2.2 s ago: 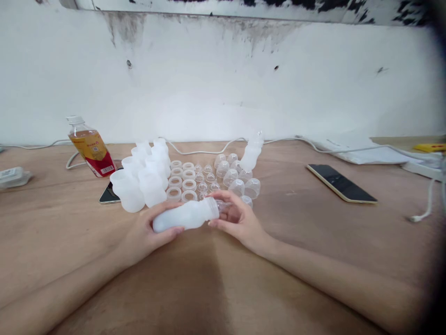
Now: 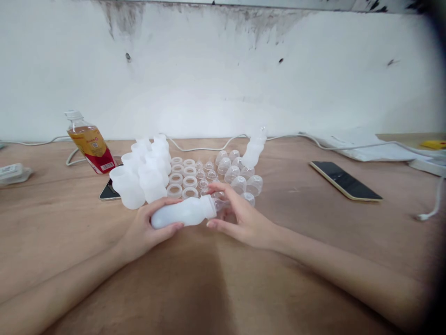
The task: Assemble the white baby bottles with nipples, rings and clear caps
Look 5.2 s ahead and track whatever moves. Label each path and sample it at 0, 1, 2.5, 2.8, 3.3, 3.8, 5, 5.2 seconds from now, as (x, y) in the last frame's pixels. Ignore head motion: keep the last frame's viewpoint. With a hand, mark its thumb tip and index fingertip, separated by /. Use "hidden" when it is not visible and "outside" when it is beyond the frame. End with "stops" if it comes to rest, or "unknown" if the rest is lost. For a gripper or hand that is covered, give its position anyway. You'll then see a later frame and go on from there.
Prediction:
white baby bottle: (180, 214) (182, 217) (177, 206) (172, 205) (172, 206) (180, 211) (283, 150) (268, 163)
screw ring with nipple: (211, 206) (215, 214) (205, 195) (197, 189) (198, 191) (208, 199) (309, 128) (279, 144)
clear dome cap: (248, 199) hidden (242, 207) (240, 168) (230, 181) (222, 196) (318, 121) (285, 139)
left hand: (182, 220)/(183, 204) (183, 225)/(187, 206) (179, 212)/(177, 199) (172, 203)/(175, 199) (174, 204)/(174, 199) (180, 216)/(181, 204) (182, 223)/(187, 210) (180, 222)/(186, 216)
right hand: (209, 220)/(205, 192) (214, 231)/(203, 202) (244, 215)/(235, 206) (242, 169)/(232, 159) (234, 184)/(223, 171) (217, 211)/(208, 187) (293, 133)/(303, 116) (272, 150)/(283, 134)

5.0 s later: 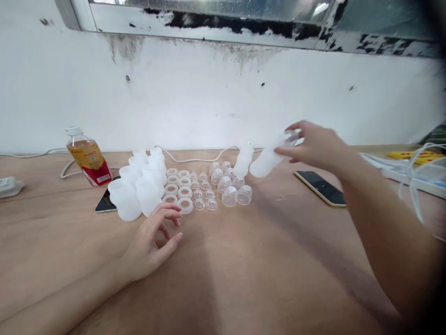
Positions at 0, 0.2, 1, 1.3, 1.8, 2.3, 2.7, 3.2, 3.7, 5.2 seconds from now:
white baby bottle: (267, 162) (256, 173) (251, 171) stops
screw ring with nipple: (286, 143) (264, 157) (260, 155) (257, 158) stops
clear dome cap: (293, 138) (268, 152) (265, 149) (260, 154) stops
translucent screw ring: (185, 206) (185, 206) (185, 206) (185, 206) (185, 206) (185, 206) (185, 204) (186, 218) (184, 219) (188, 221)
clear silicone nipple: (199, 204) (199, 204) (199, 204) (199, 204) (199, 204) (199, 204) (199, 203) (203, 223) (201, 213) (198, 218)
left hand: (177, 232)/(182, 220) (175, 231)/(181, 226) (179, 239)/(186, 233) (185, 256)/(194, 218) (186, 257)/(193, 221) (186, 257)/(193, 222) (185, 229)/(190, 206) (187, 228)/(191, 207) (182, 228)/(186, 211) (188, 230)/(192, 209)
right hand: (274, 148)/(281, 134) (258, 161)/(267, 148) (251, 159)/(265, 142) (212, 240)/(202, 202) (206, 264)/(194, 230) (206, 263)/(194, 231) (198, 209)/(197, 190) (203, 220)/(201, 220) (205, 220)/(195, 215) (196, 224)/(191, 209)

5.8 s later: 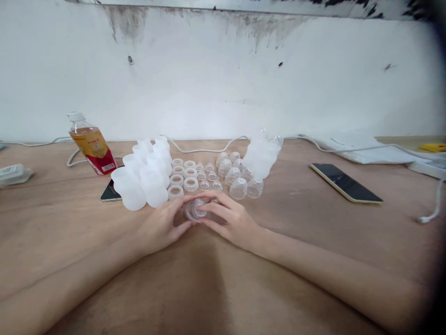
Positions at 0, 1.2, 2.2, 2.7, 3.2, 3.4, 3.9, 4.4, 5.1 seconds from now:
translucent screw ring: (195, 209) (198, 209) (198, 211) (198, 209) (203, 216) stops
left hand: (195, 220)/(197, 198) (194, 211)/(194, 211) (193, 215)/(190, 212) (193, 211)/(192, 210) (195, 214)/(198, 213) (194, 215)/(197, 214) (198, 212)/(198, 212) stops
right hand: (203, 219)/(198, 213) (202, 214)/(201, 211) (204, 216)/(197, 207) (205, 212)/(197, 204) (207, 213)/(203, 214) (206, 214)/(200, 213) (203, 211)/(200, 212) (202, 212)/(200, 215) (205, 214)/(198, 201)

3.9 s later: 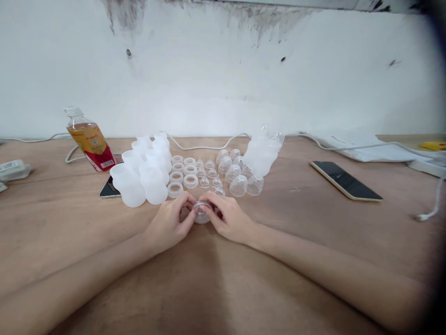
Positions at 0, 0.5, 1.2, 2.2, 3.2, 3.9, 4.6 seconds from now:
white baby bottle: (154, 183) (154, 183) (154, 183) (155, 181) (185, 193) (192, 200) (192, 206)
translucent screw ring: (202, 213) (202, 215) (201, 212) (209, 204) (211, 196) (218, 189) (217, 198)
clear silicone nipple: (202, 208) (202, 209) (201, 203) (208, 194) (215, 190) (225, 186) (226, 195)
left hand: (197, 209)/(197, 209) (195, 211)/(195, 211) (194, 209)/(194, 208) (159, 178)/(145, 157) (194, 199)/(194, 190) (197, 212)/(193, 198) (196, 217)/(193, 203)
right hand: (203, 208)/(200, 209) (202, 208)/(200, 212) (205, 211)/(197, 198) (213, 199)/(204, 182) (215, 193)/(208, 190) (220, 195)/(219, 179) (216, 209)/(215, 190)

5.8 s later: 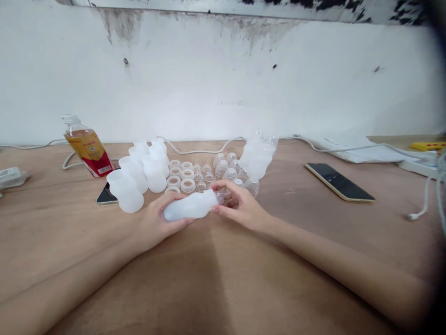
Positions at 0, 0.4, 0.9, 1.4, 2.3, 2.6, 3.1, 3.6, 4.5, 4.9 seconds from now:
white baby bottle: (188, 207) (188, 208) (192, 213) (181, 195) (176, 191) (176, 192) (182, 198) (184, 204) (184, 205) (259, 160)
translucent screw ring: (211, 199) (213, 202) (216, 206) (202, 184) (194, 176) (195, 179) (205, 187) (208, 192) (207, 193) (287, 137)
clear silicone nipple: (220, 196) (222, 199) (215, 190) (209, 181) (202, 170) (202, 172) (212, 183) (215, 188) (215, 188) (299, 126)
clear dome cap: (252, 187) (252, 187) (252, 187) (252, 187) (219, 174) (220, 173) (219, 182) (219, 186) (218, 187) (303, 125)
left hand: (193, 218)/(189, 203) (193, 218)/(190, 203) (190, 223)/(192, 203) (186, 204)/(178, 189) (181, 197)/(174, 191) (182, 199)/(176, 192) (188, 206)/(181, 196) (189, 212)/(183, 199) (190, 215)/(185, 200) (191, 215)/(189, 195)
right hand: (211, 209)/(211, 193) (215, 213)/(206, 192) (210, 200)/(215, 206) (251, 176)/(249, 174) (227, 178)/(221, 165) (228, 176)/(221, 163) (223, 191)/(216, 172) (223, 196)/(213, 175) (220, 201)/(210, 178) (290, 132)/(287, 126)

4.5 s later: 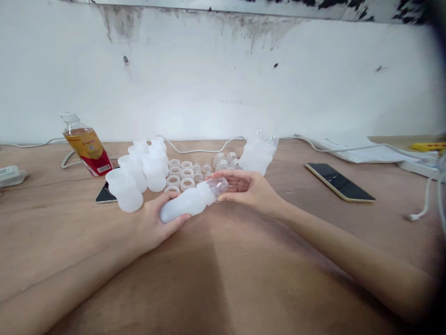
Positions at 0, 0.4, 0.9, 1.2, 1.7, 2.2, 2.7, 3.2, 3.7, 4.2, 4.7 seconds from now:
white baby bottle: (183, 205) (259, 159) (270, 174) stops
translucent screw ring: (207, 193) (287, 136) (283, 156) stops
clear silicone nipple: (215, 188) (300, 126) (287, 150) stops
clear dome cap: (218, 187) (304, 125) (289, 149) stops
translucent screw ring: (171, 190) (171, 190) (171, 190) (171, 190) (171, 190) (171, 190) (171, 190) (178, 198) (184, 211) (180, 202) (184, 206)
clear silicone nipple: (216, 196) (216, 196) (216, 196) (216, 196) (216, 196) (216, 196) (216, 196) (214, 197) (206, 211) (210, 208) (212, 202)
left hand: (189, 215)/(184, 200) (191, 215)/(188, 195) (191, 214)/(190, 199) (190, 214)/(189, 199) (194, 224)/(198, 204) (194, 239)/(200, 209) (193, 239)/(200, 210) (183, 216)/(190, 203) (186, 217)/(191, 202) (184, 211)/(181, 194) (188, 216)/(183, 201)
right hand: (220, 201)/(209, 178) (290, 131)/(288, 125) (281, 156)/(284, 151) (279, 155)/(283, 150) (242, 170)/(240, 144) unknown

